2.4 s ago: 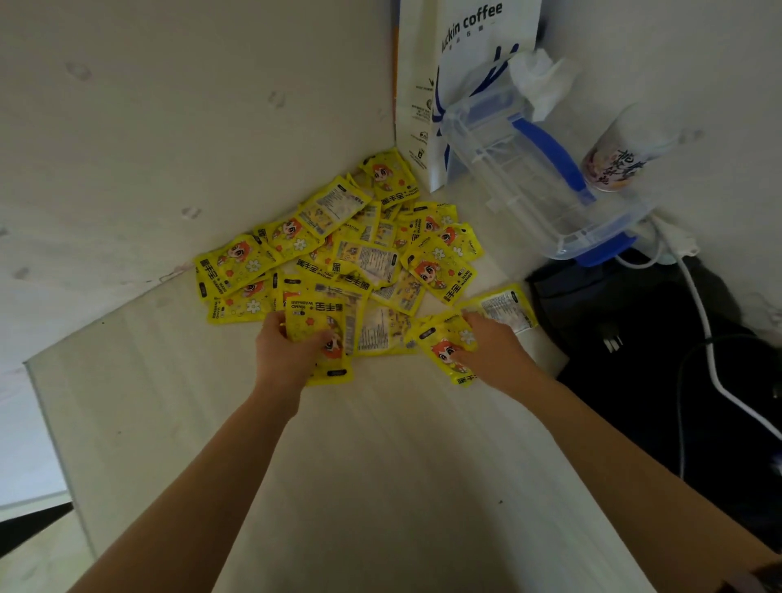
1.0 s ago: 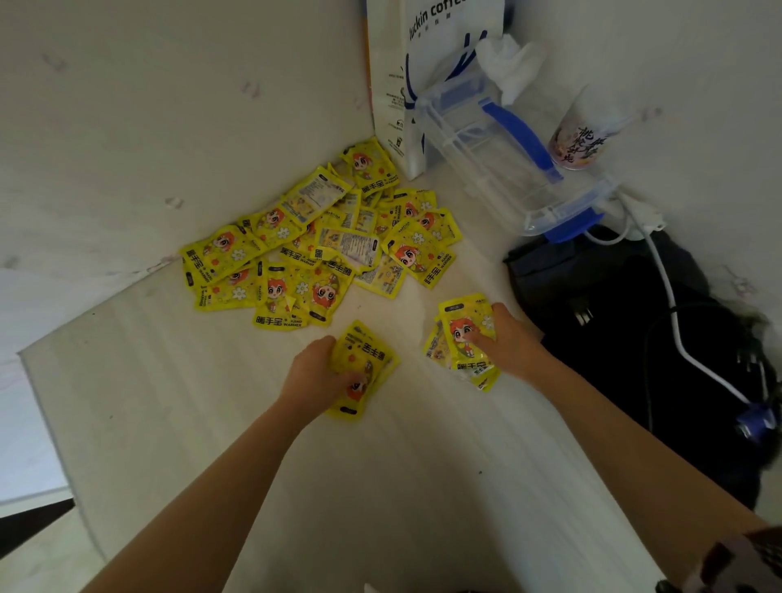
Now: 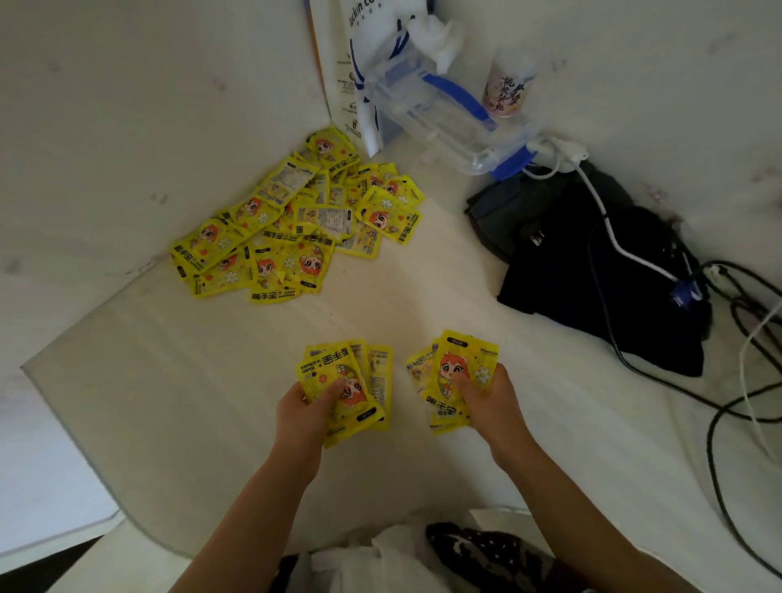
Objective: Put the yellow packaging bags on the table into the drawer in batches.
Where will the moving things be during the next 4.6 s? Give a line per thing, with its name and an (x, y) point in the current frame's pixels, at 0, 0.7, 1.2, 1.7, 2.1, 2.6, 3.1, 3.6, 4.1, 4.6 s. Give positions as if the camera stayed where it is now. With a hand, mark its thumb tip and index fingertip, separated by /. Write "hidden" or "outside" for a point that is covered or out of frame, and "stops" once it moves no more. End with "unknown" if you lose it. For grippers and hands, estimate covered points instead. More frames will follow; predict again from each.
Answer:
bunch of yellow packets: (346, 389) (351, 503) outside outside outside outside outside outside outside outside
bunch of yellow packets: (455, 378) outside outside outside outside outside outside outside outside outside
left hand: (342, 383)/(339, 378) (351, 509)/(350, 497) outside outside outside outside outside outside outside outside
right hand: (454, 370)/(464, 368) outside outside outside outside outside outside outside outside outside

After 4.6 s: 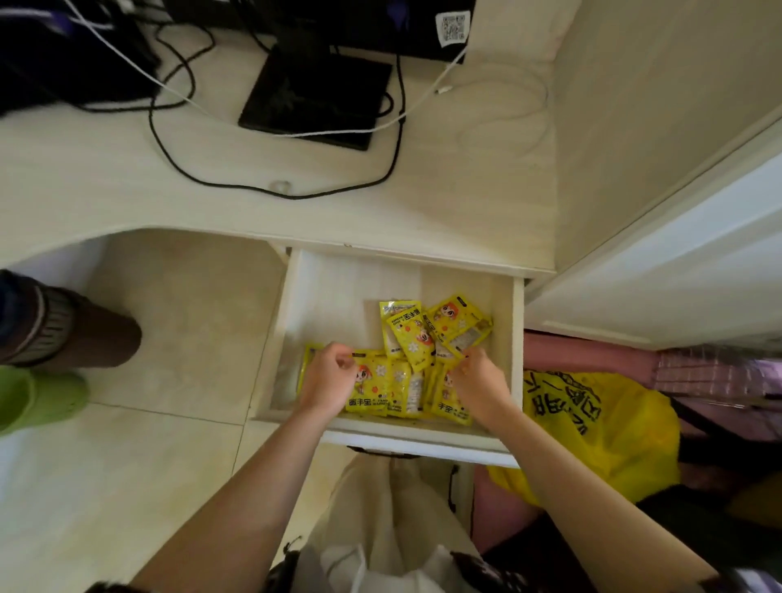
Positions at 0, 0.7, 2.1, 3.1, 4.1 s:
left hand: (352, 363)/(352, 355) (186, 529)/(184, 503) outside outside outside
right hand: (458, 369)/(462, 352) (284, 452)/(280, 425) outside outside outside

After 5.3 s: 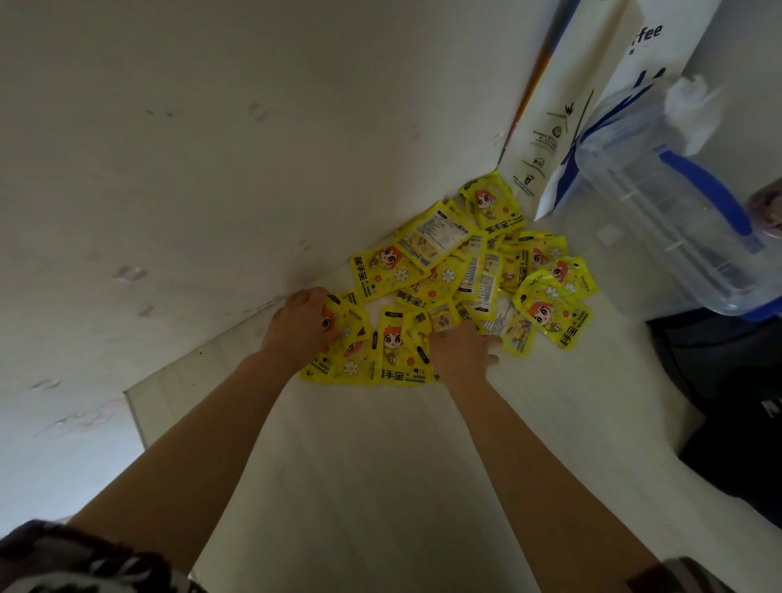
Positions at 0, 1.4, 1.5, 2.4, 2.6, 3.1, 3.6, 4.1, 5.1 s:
bunch of yellow packets: (335, 337) (346, 385) (349, 381) (341, 390) (343, 404) (363, 478) (352, 589) outside outside
bunch of yellow packets: (442, 330) (535, 336) (551, 330) (560, 308) (565, 313) (548, 443) outside outside hidden
left hand: (347, 332)/(327, 301) (368, 382)/(346, 362) (369, 376)/(345, 357) (352, 377)/(329, 366) (353, 393)/(330, 387) (370, 464)/(348, 454) (358, 584)/(349, 555) outside outside
right hand: (441, 335)/(456, 335) (526, 334)/(530, 327) (548, 327)/(548, 321) (563, 302)/(567, 299) (570, 310)/(570, 307) (560, 433)/(558, 429) outside outside unknown

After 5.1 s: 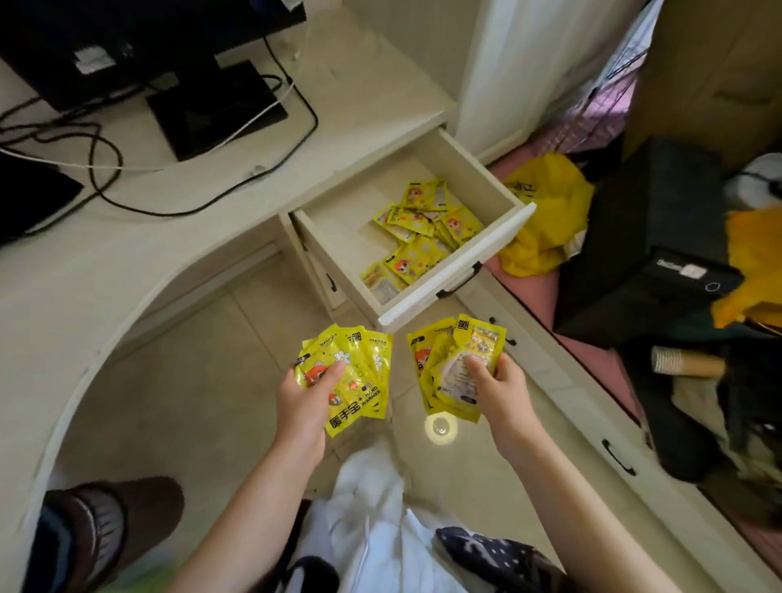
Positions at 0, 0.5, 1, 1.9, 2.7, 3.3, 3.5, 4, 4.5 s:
bunch of yellow packets: (343, 377) (366, 258) (390, 239) (368, 246) (369, 251) (369, 251) (369, 251) hidden hidden
bunch of yellow packets: (457, 366) (466, 228) (461, 189) (397, 213) (400, 217) (400, 217) (400, 217) hidden hidden
left hand: (345, 362)/(331, 357) (367, 242)/(356, 243) (388, 226)/(378, 228) (366, 244)/(366, 244) (368, 250)/(355, 250) (342, 383)/(331, 381) (296, 474)/(285, 471) outside outside
right hand: (468, 356)/(466, 353) (475, 217)/(473, 221) (462, 179)/(465, 188) (406, 205)/(407, 211) (421, 194)/(408, 191) (364, 295)/(351, 296) (314, 353)/(300, 353) (139, 455)/(125, 451) outside

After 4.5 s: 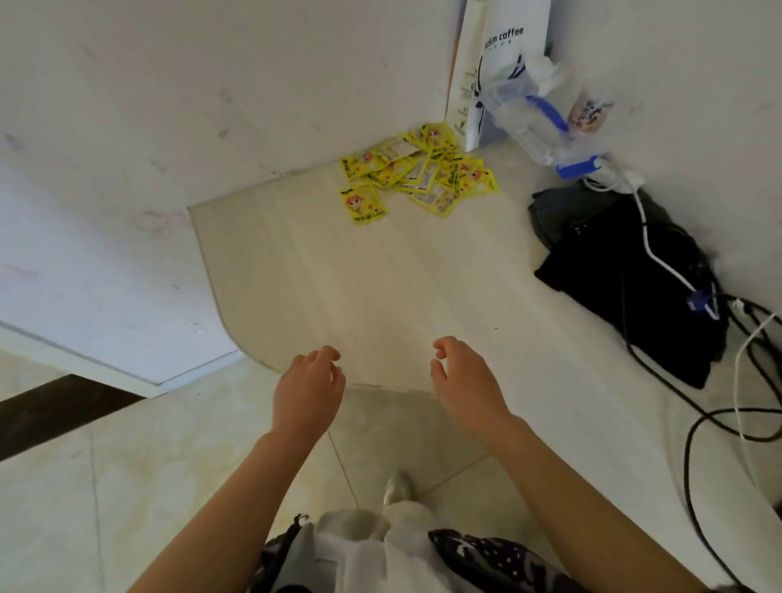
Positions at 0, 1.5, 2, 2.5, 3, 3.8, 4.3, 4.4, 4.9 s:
bunch of yellow packets: (364, 203) (366, 200) (350, 202) (341, 189) (368, 157) (363, 171) (388, 158) (394, 157) (399, 161)
bunch of yellow packets: (396, 149) (396, 149) (399, 147) (416, 151) (406, 175) (407, 178) (469, 176) (472, 180) (462, 179)
left hand: (336, 364)/(337, 354) (371, 189)/(343, 192) (357, 202)/(333, 191) (345, 191)/(332, 181) (362, 152)/(359, 154) (360, 168)/(353, 152) (390, 159)/(387, 151) (398, 154)/(394, 151) (402, 155)/(392, 156)
right hand: (437, 356)/(434, 340) (414, 149)/(418, 154) (393, 131)/(417, 154) (413, 147)/(431, 148) (404, 169)/(408, 169) (406, 163)/(425, 168) (468, 167)/(466, 166) (473, 167)/(473, 171) (469, 163)/(473, 162)

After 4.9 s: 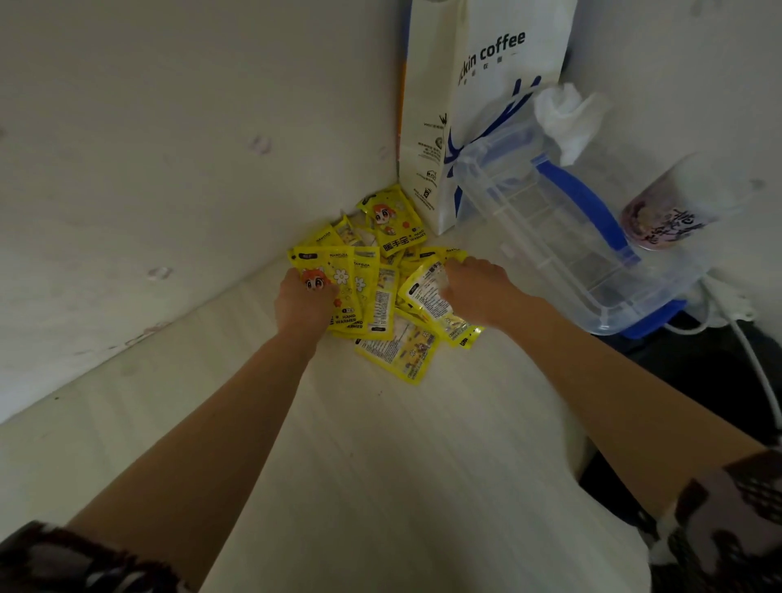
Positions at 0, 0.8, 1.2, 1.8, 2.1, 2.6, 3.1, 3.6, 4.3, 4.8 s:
bunch of yellow packets: (330, 287) (352, 396) (353, 514) outside outside outside hidden hidden outside outside
bunch of yellow packets: (439, 300) (454, 370) (460, 549) outside outside hidden hidden hidden hidden outside
left hand: (333, 282)/(318, 278) (353, 392)/(341, 385) (356, 521)/(352, 507) outside outside outside unknown
right hand: (448, 285)/(454, 273) (460, 351)/(467, 343) (471, 523)/(471, 517) outside outside outside unknown

